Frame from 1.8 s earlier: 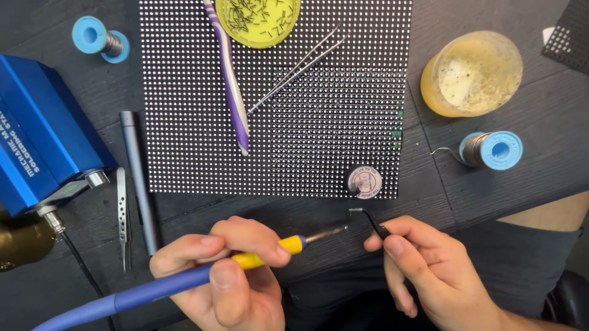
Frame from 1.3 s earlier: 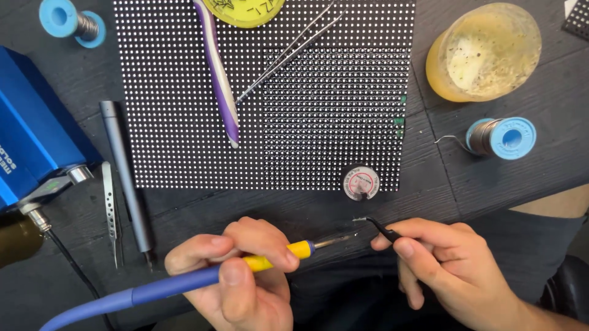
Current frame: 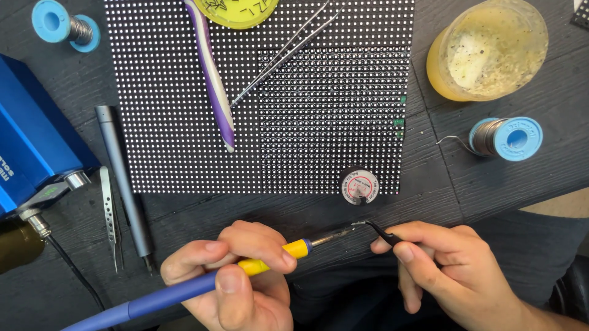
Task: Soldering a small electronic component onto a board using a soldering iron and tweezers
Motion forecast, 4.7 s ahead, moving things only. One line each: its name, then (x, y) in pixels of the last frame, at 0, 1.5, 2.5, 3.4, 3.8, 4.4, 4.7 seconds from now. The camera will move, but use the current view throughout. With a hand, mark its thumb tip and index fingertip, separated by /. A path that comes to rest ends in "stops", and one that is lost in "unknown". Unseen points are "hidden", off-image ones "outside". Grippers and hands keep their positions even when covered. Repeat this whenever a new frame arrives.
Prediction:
blue and yellow soldering iron: (207, 282) (205, 286) (193, 293) outside outside outside outside
black curved tweezers: (400, 246) (401, 246) (400, 247) (393, 218) (390, 206) outside outside
left hand: (223, 272)/(217, 252) (224, 275)/(217, 255) (220, 278)/(210, 259) outside outside outside outside

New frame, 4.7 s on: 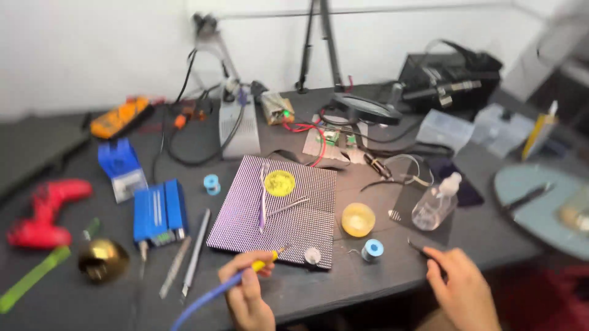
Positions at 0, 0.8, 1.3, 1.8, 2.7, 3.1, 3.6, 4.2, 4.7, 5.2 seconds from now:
blue and yellow soldering iron: (230, 283) (264, 264) outside outside outside outside (351, 263) (396, 301) (398, 285) (403, 260)
black curved tweezers: (427, 256) (413, 236) stops
small round tin with red and white label: (312, 256) (312, 256) (312, 256) (312, 256) (312, 256) (312, 256) (312, 256) (312, 256) (312, 256) (324, 252)
left hand: (247, 273)/(255, 259) (258, 279)/(260, 264) outside outside outside outside/(170, 330) outside outside (309, 305)/(304, 301) (331, 247)/(335, 234)
right hand: (431, 266)/(425, 250) (437, 268)/(445, 262) outside/(343, 306) (128, 273)/(96, 262) (112, 246)/(60, 236) (198, 314)/(157, 295) (344, 236)/(358, 229) (381, 278)/(392, 266) (386, 277)/(389, 271) (415, 272)/(401, 264)

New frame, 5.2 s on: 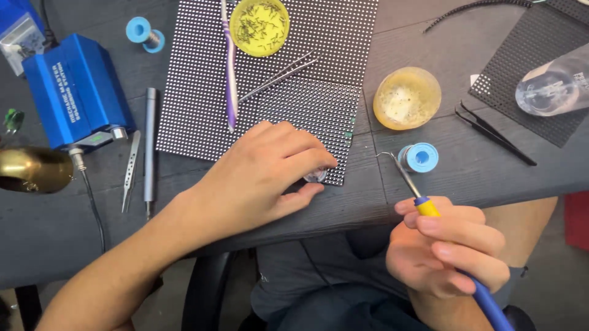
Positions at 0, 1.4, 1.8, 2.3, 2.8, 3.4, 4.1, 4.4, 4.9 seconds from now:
blue and yellow soldering iron: (451, 246) (413, 219) (403, 218) (396, 218) (395, 220) (408, 221) (481, 287) (511, 316) (508, 296)
black curved tweezers: (496, 135) (496, 135) (496, 135) (496, 135) (496, 135) (496, 135) (496, 135) (512, 152) outside
small round tin with red and white label: (316, 173) (324, 164) (322, 172) (322, 166) (323, 168) (331, 161) stops
left hand: (318, 186)/(328, 165) (325, 158)/(339, 149) (322, 160)/(332, 154) (320, 161)/(330, 158) (319, 159)/(330, 157) (309, 151)/(307, 126) (418, 156)/(427, 148) (507, 157)/(503, 160) outside
right hand: (469, 286)/(444, 249) (447, 270)/(415, 238) (434, 264)/(408, 240) (425, 262)/(404, 245) (429, 263)/(407, 248) (449, 267)/(417, 239) (480, 293)/(429, 255) (508, 314)/(451, 275) (498, 291)/(443, 259)

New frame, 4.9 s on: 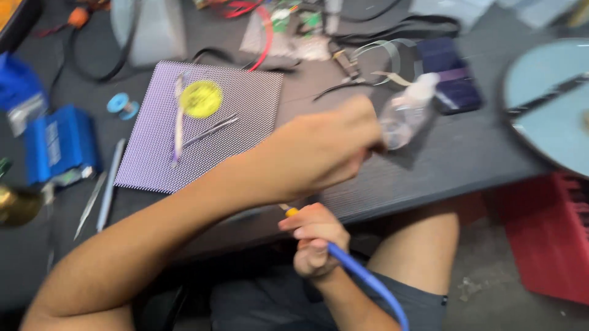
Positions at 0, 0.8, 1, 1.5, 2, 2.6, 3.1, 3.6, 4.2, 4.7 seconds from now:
blue and yellow soldering iron: (336, 252) (290, 215) (291, 219) (290, 217) (290, 219) (291, 230) (293, 238) (291, 241) (299, 219) (342, 165)
black curved tweezers: (375, 145) (215, 212) (221, 215) (222, 214) (217, 216) (217, 221) (221, 218) (227, 218) (206, 209) (229, 160)
left hand: (352, 150)/(371, 149) (217, 191)/(213, 187) (224, 191)/(214, 185) (227, 188)/(218, 184) (227, 192)/(217, 188) (225, 194)/(228, 189) (236, 192)/(238, 188) (244, 194)/(244, 189) (224, 191)/(221, 184) (227, 154)/(228, 144)
right hand: (322, 244)/(300, 235) (305, 241)/(293, 222) (308, 249)/(292, 228) (305, 245)/(295, 230) (303, 249)/(293, 232) (288, 244)/(294, 242) (280, 247)/(291, 257) (288, 256)/(291, 259) (296, 240)/(297, 239) (325, 151)/(316, 147)

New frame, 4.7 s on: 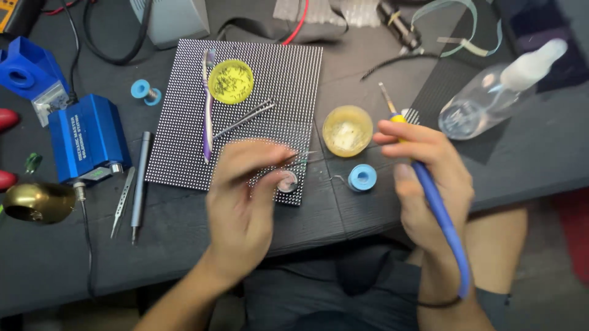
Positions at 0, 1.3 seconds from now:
blue and yellow soldering iron: (425, 182) (393, 168)
black curved tweezers: (271, 166) (331, 128)
left hand: (277, 171)/(279, 158) (330, 133)/(342, 124)
right hand: (402, 162)/(387, 156) (371, 146)/(365, 128)

